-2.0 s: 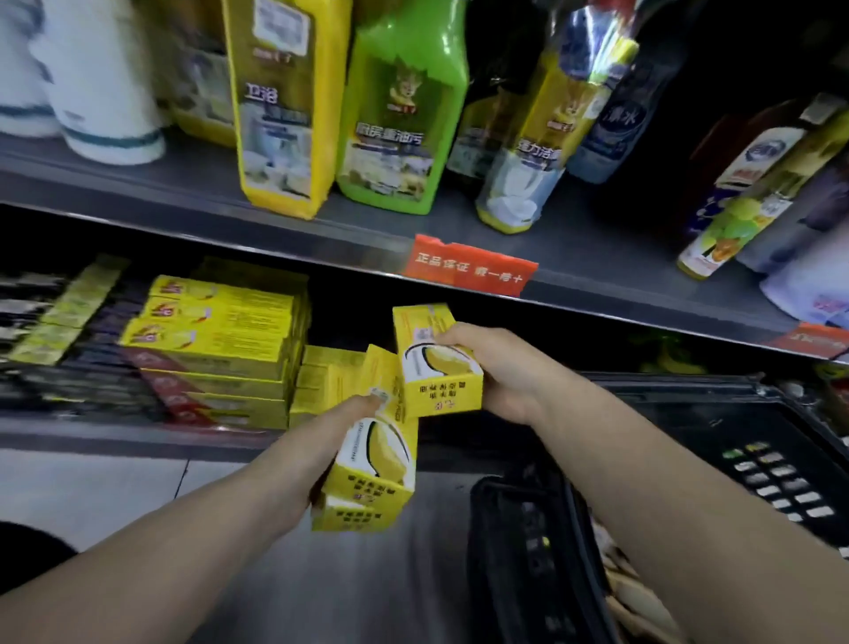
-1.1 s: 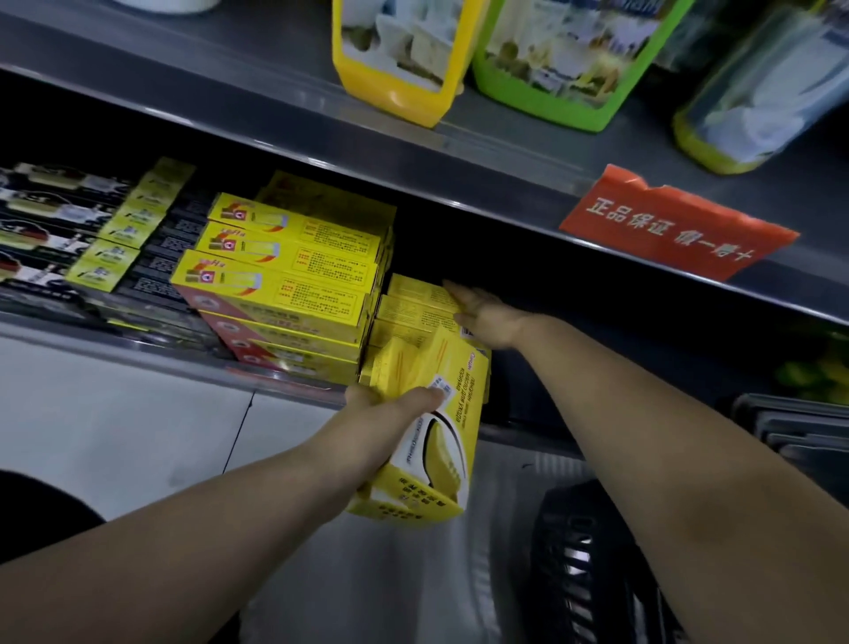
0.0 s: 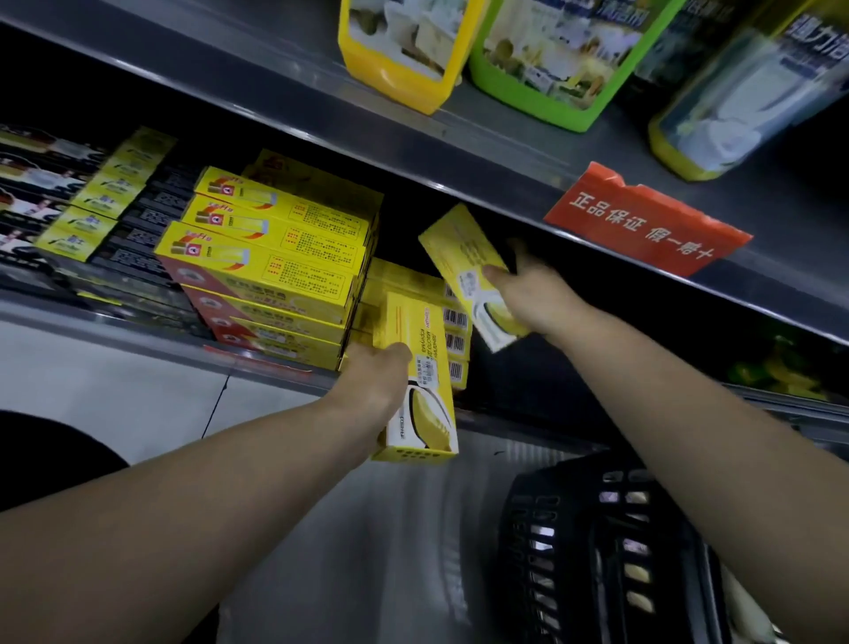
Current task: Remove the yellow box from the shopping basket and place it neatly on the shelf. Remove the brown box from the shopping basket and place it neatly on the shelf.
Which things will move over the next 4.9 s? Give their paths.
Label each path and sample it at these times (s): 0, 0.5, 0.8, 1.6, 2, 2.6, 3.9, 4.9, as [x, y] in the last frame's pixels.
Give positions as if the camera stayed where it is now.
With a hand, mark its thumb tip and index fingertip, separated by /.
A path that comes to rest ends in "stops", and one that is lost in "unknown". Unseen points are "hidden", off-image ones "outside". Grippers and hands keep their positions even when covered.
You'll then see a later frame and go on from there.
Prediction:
yellow shoe polish box: [474, 276] [401, 268] [411, 269] [418, 282] stops
yellow shoe polish box: [418, 380] [413, 367] [428, 357] [422, 282] [420, 257] [416, 257] [432, 264] [432, 264]
brown shoe polish box: hidden hidden hidden hidden hidden hidden [589, 530] [805, 564]
left hand: [396, 346]/[388, 353] [405, 342]/[387, 348] [412, 335]/[415, 345] unknown
right hand: [486, 265]/[502, 245] [432, 273]/[414, 242] [456, 288]/[443, 291] unknown

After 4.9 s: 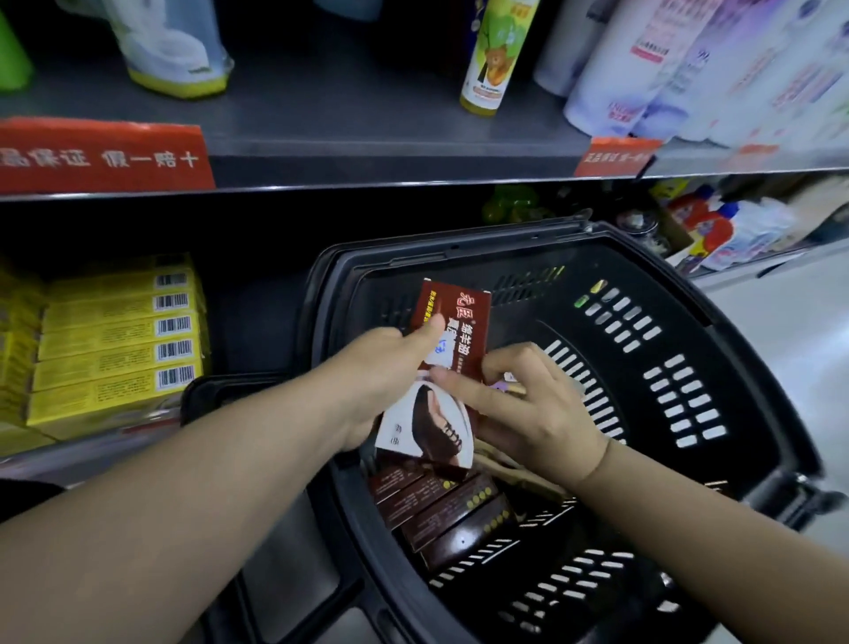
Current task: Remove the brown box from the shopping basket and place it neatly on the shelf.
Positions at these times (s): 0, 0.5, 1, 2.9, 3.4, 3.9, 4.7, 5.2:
brown shoe polish box: [435, 374] [412, 338] [414, 342] [366, 296] [344, 295] [209, 351] [22, 443] [2, 410]
brown shoe polish box: [395, 478] [407, 473] [414, 470] [425, 329] [406, 322] [269, 395] [114, 418] [88, 401]
brown shoe polish box: [418, 498] [418, 498] [418, 498] hidden [483, 372] [355, 304] [191, 327] [288, 393]
left hand: [447, 319]/[447, 357] [421, 294]/[397, 287] [424, 300]/[398, 293] [437, 299]/[391, 277] [415, 287]/[377, 285] [277, 269]/[338, 308] [91, 370]/[101, 393] [77, 374]/[48, 367]

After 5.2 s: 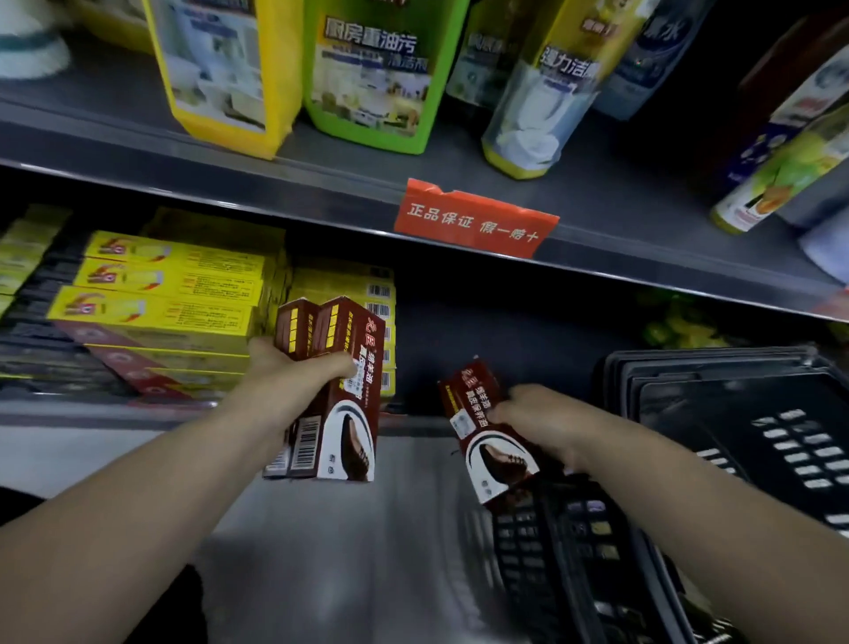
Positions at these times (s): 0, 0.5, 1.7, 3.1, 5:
brown shoe polish box: [293, 378] [296, 374] [349, 372] [466, 313] [440, 337]
brown shoe polish box: [344, 389] [344, 380] [453, 328] [443, 359] [443, 359]
brown shoe polish box: [488, 433] [430, 384] [452, 388] stops
left hand: [359, 370]/[316, 350] [360, 356]/[328, 349] [343, 322]/[347, 345] [381, 344]/[371, 318] [723, 521]/[702, 507]
right hand: [484, 417]/[481, 423] [452, 398]/[426, 364] [461, 329]/[470, 302] [466, 322]/[464, 288] [661, 593]/[628, 542]

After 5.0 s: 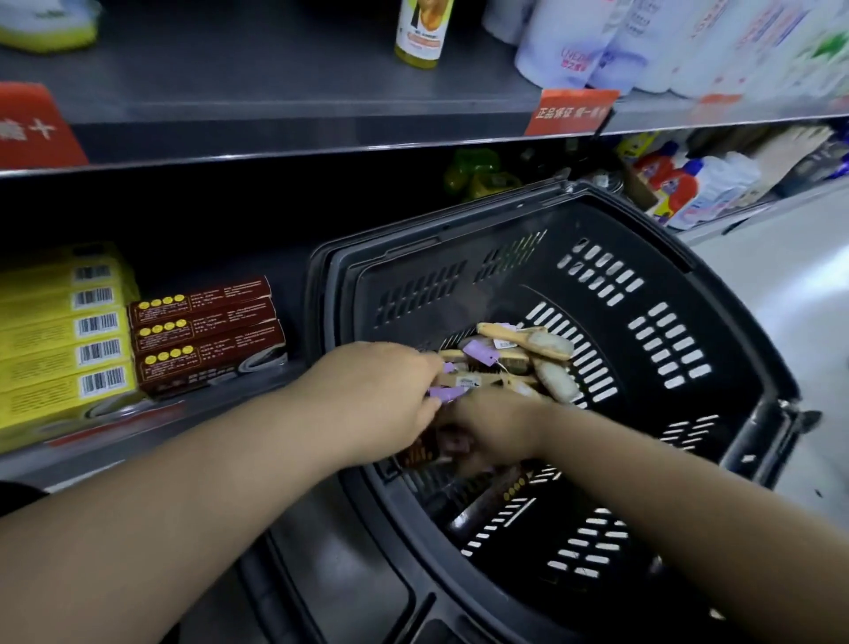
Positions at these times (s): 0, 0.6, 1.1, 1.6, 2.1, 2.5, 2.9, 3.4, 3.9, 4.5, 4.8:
brown shoe polish box: [422, 453] [446, 332] [454, 338] [430, 321] [332, 315] [154, 342] [8, 364] [21, 337] [101, 318] [177, 248] [178, 257]
brown shoe polish box: [488, 502] [488, 502] [471, 505] [487, 305] [423, 321] [166, 320] [170, 249] [191, 278] stops
left hand: [450, 384]/[444, 377] [456, 313]/[435, 315] [464, 321]/[438, 306] [435, 303]/[435, 312] [350, 240]/[394, 294] [176, 256]/[234, 298] outside/[24, 349] [13, 321]/[6, 322] [73, 302]/[81, 312] [50, 300]/[79, 307] [55, 297]/[84, 305]
right hand: [459, 466]/[430, 431] [491, 396]/[494, 344] [475, 416]/[472, 380] [455, 343]/[471, 305] [422, 213]/[421, 232] [198, 292]/[196, 308] [202, 245]/[206, 223] [205, 283]/[185, 264] [92, 286]/[87, 305] [182, 253]/[165, 223] [184, 267]/[161, 244]

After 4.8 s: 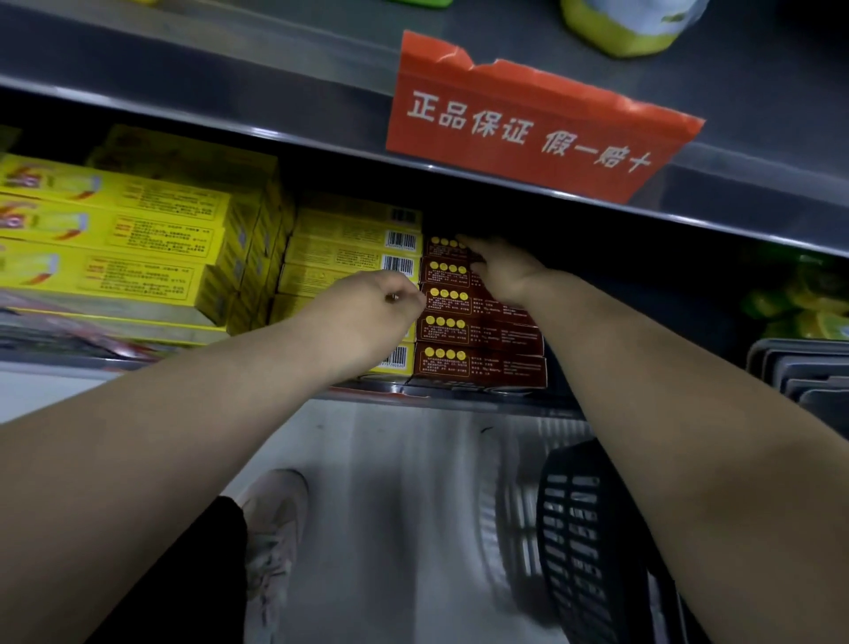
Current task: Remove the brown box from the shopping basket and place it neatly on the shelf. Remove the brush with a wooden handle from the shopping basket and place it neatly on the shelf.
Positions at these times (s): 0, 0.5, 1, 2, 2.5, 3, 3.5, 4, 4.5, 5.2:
wooden-handled shoe brush: hidden hidden hidden [843, 580] [847, 526] [848, 497] outside [824, 484] [848, 476] outside
wooden-handled shoe brush: hidden hidden [752, 616] [752, 616] [752, 616] [741, 600] [847, 579] [812, 516] [822, 504] outside
wooden-handled shoe brush: [840, 517] [840, 517] [840, 517] [840, 517] [840, 517] [840, 517] [840, 517] [840, 517] [809, 500] outside
left hand: [427, 285]/[431, 294] [597, 336]/[601, 336] outside [834, 547]/[826, 509] [838, 537]/outside [834, 520]/[846, 503] outside outside/[837, 543] outside outside
right hand: [470, 262]/[455, 230] [585, 300]/[566, 265] outside outside [756, 581]/[742, 546] outside/[763, 588] outside outside [834, 523]/outside outside

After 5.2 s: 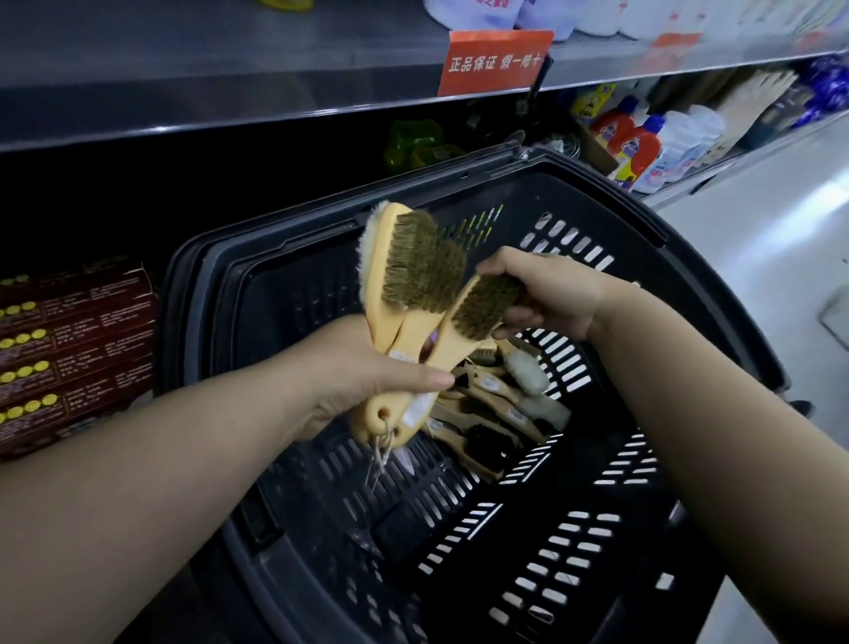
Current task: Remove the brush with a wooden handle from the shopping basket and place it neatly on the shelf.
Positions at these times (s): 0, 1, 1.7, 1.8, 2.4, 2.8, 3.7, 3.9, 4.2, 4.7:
wooden-handled shoe brush: [385, 305] [364, 296] [369, 304] [370, 313] [378, 326] [362, 303] [336, 270] [208, 301] outside outside
wooden-handled shoe brush: [414, 332] [397, 316] [402, 336] [406, 338] [408, 357] [397, 327] [378, 296] [219, 332] outside outside
wooden-handled shoe brush: [454, 348] [436, 312] [450, 339] [460, 329] [455, 346] [438, 312] [431, 269] [180, 328] hidden hidden
wooden-handled shoe brush: [517, 361] [523, 334] [521, 368] [501, 343] [490, 342] [469, 304] [473, 254] [345, 273] outside outside
wooden-handled shoe brush: hidden hidden hidden hidden [518, 372] [488, 350] [560, 295] [550, 316] [183, 307] [88, 317]
left hand: [458, 395]/[437, 376] [429, 340]/[408, 343] [450, 366]/[437, 352] [471, 358]/[453, 358] [475, 415]/[456, 392] [451, 364]/[437, 354] [444, 332]/[435, 315] [353, 357]/[350, 334] [110, 387]/[138, 381] outside
right hand: [472, 270]/[483, 313] [533, 299]/[543, 317] [559, 249]/[543, 300] [560, 235]/[543, 282] [541, 213]/[518, 267] [488, 359]/[496, 366] [565, 326]/[576, 262] [549, 208]/[521, 216] [197, 230]/[165, 231] [76, 267]/[168, 267]

